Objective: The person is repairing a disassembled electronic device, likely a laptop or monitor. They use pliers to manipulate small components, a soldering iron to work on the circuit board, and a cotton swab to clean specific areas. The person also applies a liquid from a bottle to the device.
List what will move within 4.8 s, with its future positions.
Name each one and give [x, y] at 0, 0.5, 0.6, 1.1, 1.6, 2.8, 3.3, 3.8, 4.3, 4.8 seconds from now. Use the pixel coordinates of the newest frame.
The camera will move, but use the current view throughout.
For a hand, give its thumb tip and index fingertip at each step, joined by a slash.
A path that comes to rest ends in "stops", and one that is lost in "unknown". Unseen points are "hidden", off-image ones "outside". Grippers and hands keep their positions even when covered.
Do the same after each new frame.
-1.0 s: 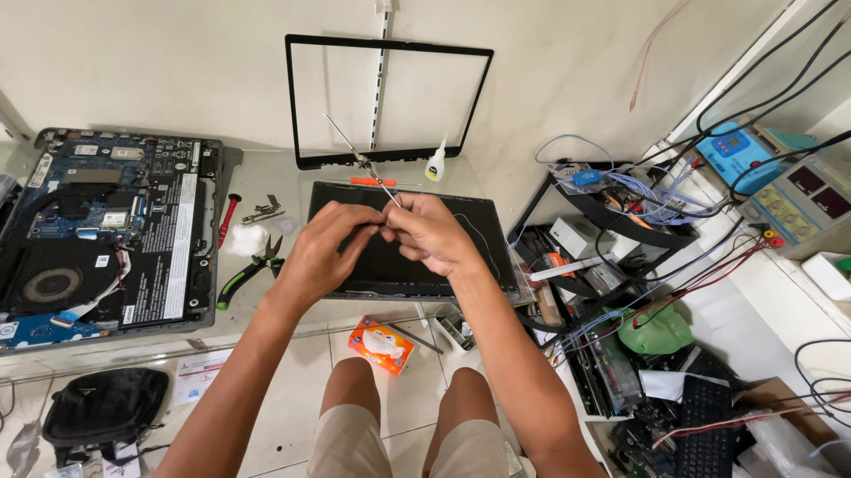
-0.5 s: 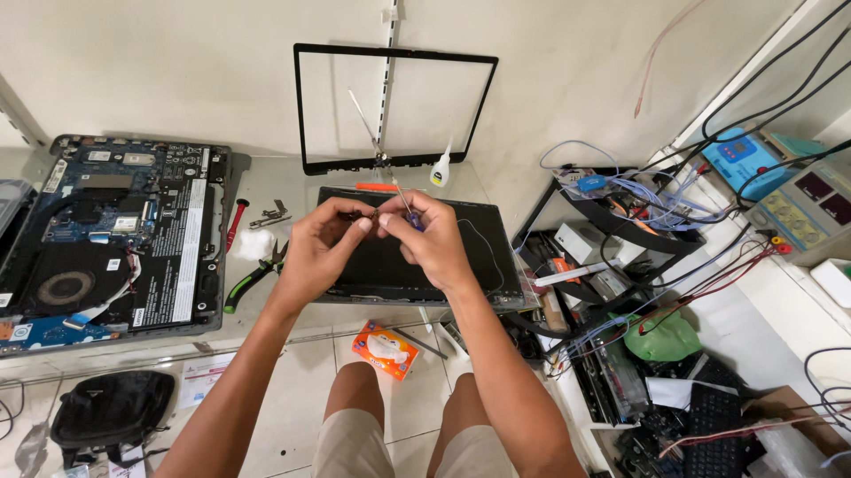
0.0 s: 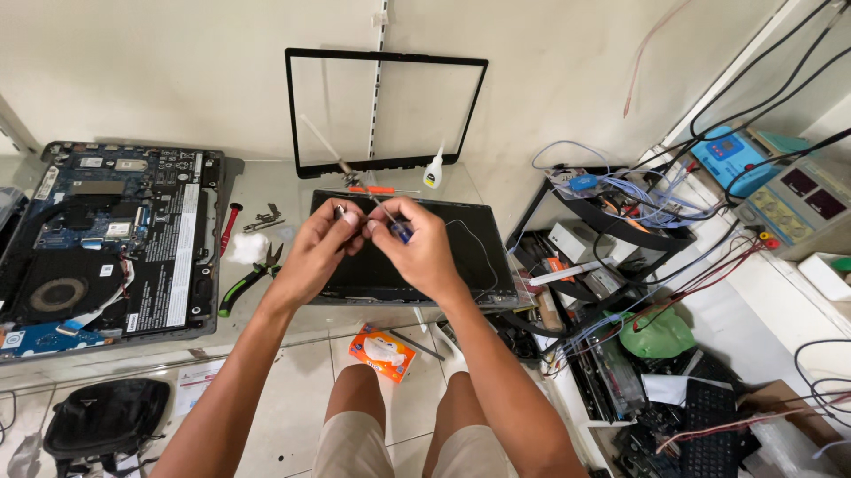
blue-handled screwdriver: [392, 220] [358, 239] [354, 238] [357, 231] [355, 234] [387, 217] [386, 212] [373, 218] [368, 217] [311, 230]
metal laptop hinge with long thin arm: [347, 171] [312, 196] [311, 193] [320, 182] [315, 185] [368, 166] [362, 157] [348, 166] [345, 162] [273, 183]
left hand: [352, 215]/[364, 214] [323, 202]/[335, 233] [318, 201]/[332, 232] [319, 193]/[330, 230] [320, 195]/[332, 231] [360, 231]/[342, 204] [356, 232]/[353, 199] [336, 212]/[347, 202] [315, 199]/[338, 204] [253, 187]/[282, 176]
right hand: [370, 226]/[370, 216] [346, 237]/[345, 230] [343, 235]/[340, 229] [341, 235]/[337, 228] [339, 236]/[336, 231] [372, 222]/[365, 214] [368, 212]/[364, 205] [352, 224]/[355, 215] [345, 213]/[346, 205] [317, 241]/[315, 229]

